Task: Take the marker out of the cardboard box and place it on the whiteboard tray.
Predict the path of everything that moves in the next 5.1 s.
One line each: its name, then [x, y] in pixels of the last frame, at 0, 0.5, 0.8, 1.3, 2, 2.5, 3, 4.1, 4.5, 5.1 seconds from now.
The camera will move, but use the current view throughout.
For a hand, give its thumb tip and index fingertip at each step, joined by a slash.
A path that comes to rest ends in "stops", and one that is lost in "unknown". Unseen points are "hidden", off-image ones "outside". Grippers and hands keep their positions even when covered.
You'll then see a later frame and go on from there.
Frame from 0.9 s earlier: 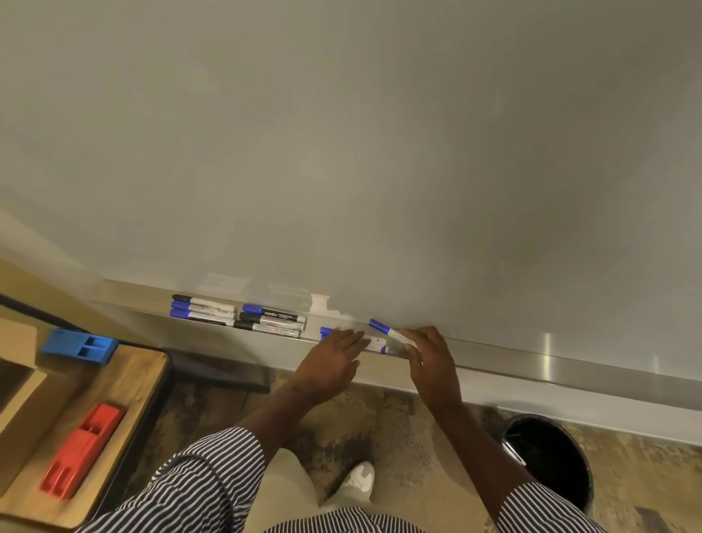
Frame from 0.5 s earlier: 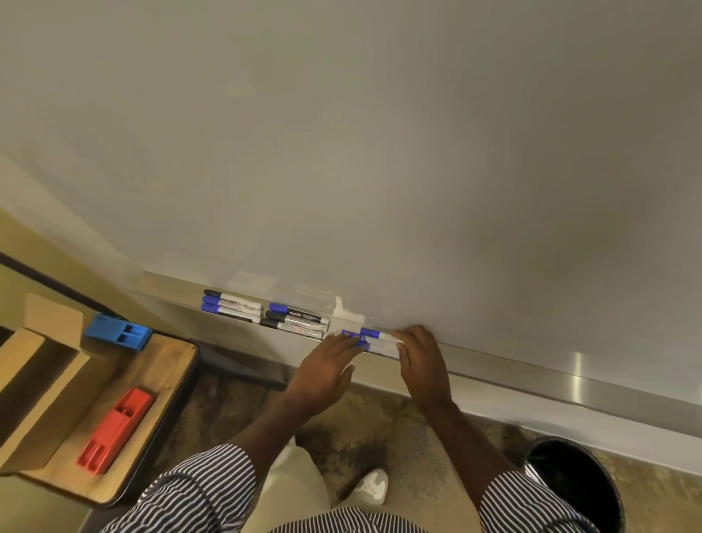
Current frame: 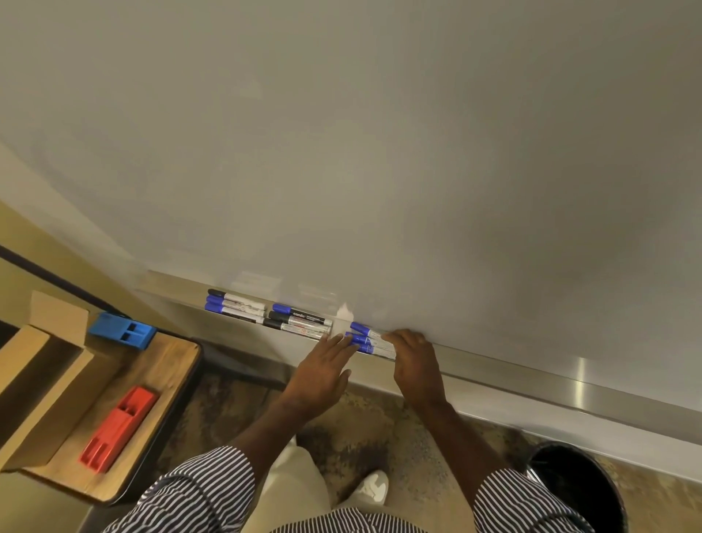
red whiteboard eraser: [120, 428] [120, 428] [120, 428] [120, 428] [120, 428] [120, 428] [134, 419] [205, 369] [305, 342] [463, 368]
left hand: [351, 371]/[355, 345] [351, 370]/[355, 343] [352, 370]/[356, 342] [345, 369]/[348, 343] [222, 378]/[204, 343] [140, 423]/[117, 388] [107, 434]/[96, 404] [199, 392]/[196, 345] [289, 364]/[297, 327] [426, 386]/[454, 352]
right hand: [387, 361]/[386, 339] [397, 356]/[387, 345] [397, 362]/[385, 347] [389, 360]/[381, 345] [248, 366]/[254, 324] [150, 396]/[149, 355] [129, 422]/[109, 391] [200, 382]/[209, 348] [304, 358]/[312, 323] [462, 375]/[472, 351]

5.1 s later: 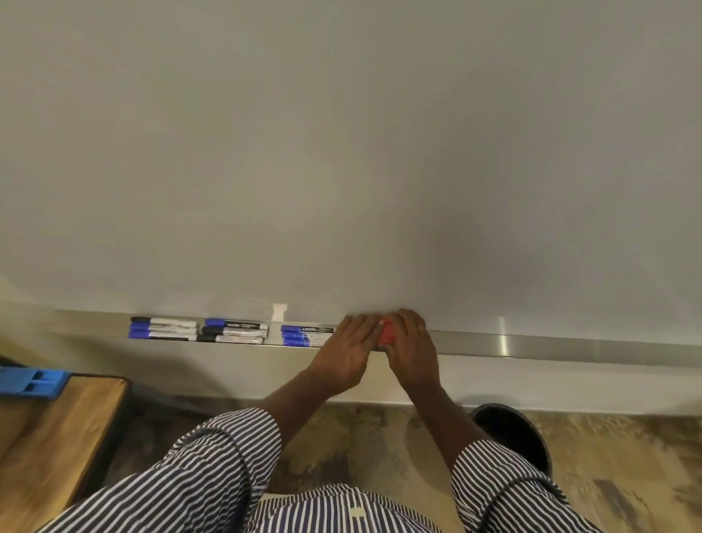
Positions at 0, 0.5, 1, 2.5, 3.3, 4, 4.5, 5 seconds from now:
red whiteboard eraser: [385, 333] [397, 337] [394, 334] [324, 345] hidden hidden hidden hidden
blue whiteboard eraser: [30, 381] [30, 381] [30, 381] [30, 381] [35, 382] [30, 354] [61, 315] [67, 318]
left hand: [359, 360]/[377, 325] [379, 372]/[390, 332] [385, 373]/[390, 326] [84, 393]/[55, 372] [44, 400]/[60, 407] [48, 380]/[18, 368] [71, 338]/[39, 326] [86, 343]/[47, 322]
right hand: [387, 343]/[390, 317] [394, 354]/[402, 328] [391, 370]/[402, 333] [94, 377]/[103, 336] [28, 381]/[15, 367] [39, 362]/[37, 350] [74, 323]/[74, 310] [95, 333]/[87, 320]

